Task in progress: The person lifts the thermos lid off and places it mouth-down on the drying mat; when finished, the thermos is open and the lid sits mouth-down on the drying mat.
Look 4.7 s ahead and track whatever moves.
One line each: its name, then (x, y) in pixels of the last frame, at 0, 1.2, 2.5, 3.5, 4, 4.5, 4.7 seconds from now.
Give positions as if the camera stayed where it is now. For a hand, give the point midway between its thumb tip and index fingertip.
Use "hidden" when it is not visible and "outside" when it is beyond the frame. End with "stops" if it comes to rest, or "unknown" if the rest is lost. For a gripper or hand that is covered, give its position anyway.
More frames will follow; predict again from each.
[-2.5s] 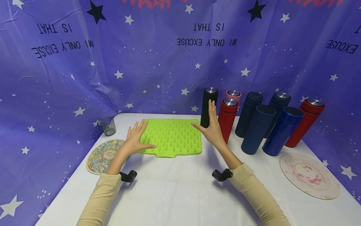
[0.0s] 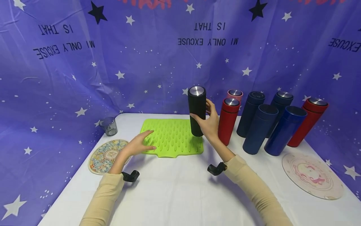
black thermos body: (197, 117) (209, 137) (211, 141) (211, 139) (209, 138) (212, 141) (209, 137)
black thermos lid: (197, 93) (189, 133) (185, 138) (186, 137) (186, 132) (188, 137) (187, 132)
left hand: (154, 139) (192, 133) (188, 140) (188, 138) (188, 133) (189, 138) (188, 133)
right hand: (197, 106) (203, 136) (203, 142) stops

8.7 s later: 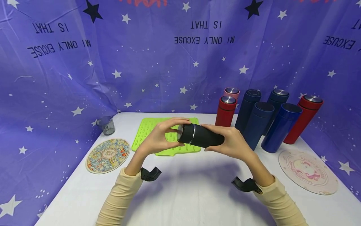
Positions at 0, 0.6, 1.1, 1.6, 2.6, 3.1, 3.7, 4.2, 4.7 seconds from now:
black thermos body: (209, 137) (210, 132) (210, 131) (211, 131) (208, 129) (204, 127) (201, 118) (198, 107) (202, 106)
black thermos lid: (186, 133) (180, 127) (167, 120) (150, 115) (149, 120) (147, 122) stops
left hand: (185, 135) (181, 127) (166, 121) (150, 115) (148, 120) (144, 121) (148, 131) (148, 142) (148, 145)
right hand: (203, 140) (206, 134) (207, 132) (207, 127) (206, 124) (203, 122) (201, 111) (198, 101) (201, 99)

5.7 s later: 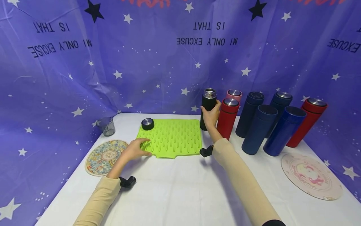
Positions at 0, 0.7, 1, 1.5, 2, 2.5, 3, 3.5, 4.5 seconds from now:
red thermos body: (227, 124) (227, 124) (227, 124) (227, 124) (227, 124) (227, 126) (228, 126) (232, 129) (218, 145)
red thermos lid: (230, 104) (230, 104) (230, 104) (230, 104) (230, 104) (230, 104) (231, 104) (225, 104) (189, 140)
right hand: (208, 102) (207, 94) (204, 93) (214, 107) (231, 117) (228, 117) (228, 117) (227, 118) (203, 143)

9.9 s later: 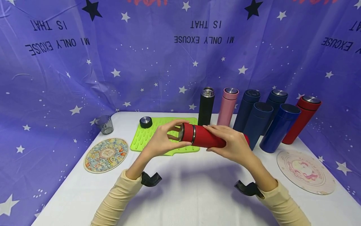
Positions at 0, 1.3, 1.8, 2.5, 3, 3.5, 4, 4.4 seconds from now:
red thermos body: (214, 138) (215, 138) (215, 133) (212, 132) (208, 127) (208, 122) (207, 119) (207, 118)
red thermos lid: (186, 132) (183, 130) (173, 126) (161, 121) stops
left hand: (188, 134) (184, 131) (174, 126) (163, 121) stops
right hand: (205, 140) (208, 138) (211, 135) (210, 126) (208, 121) (209, 115) (209, 112) (209, 111)

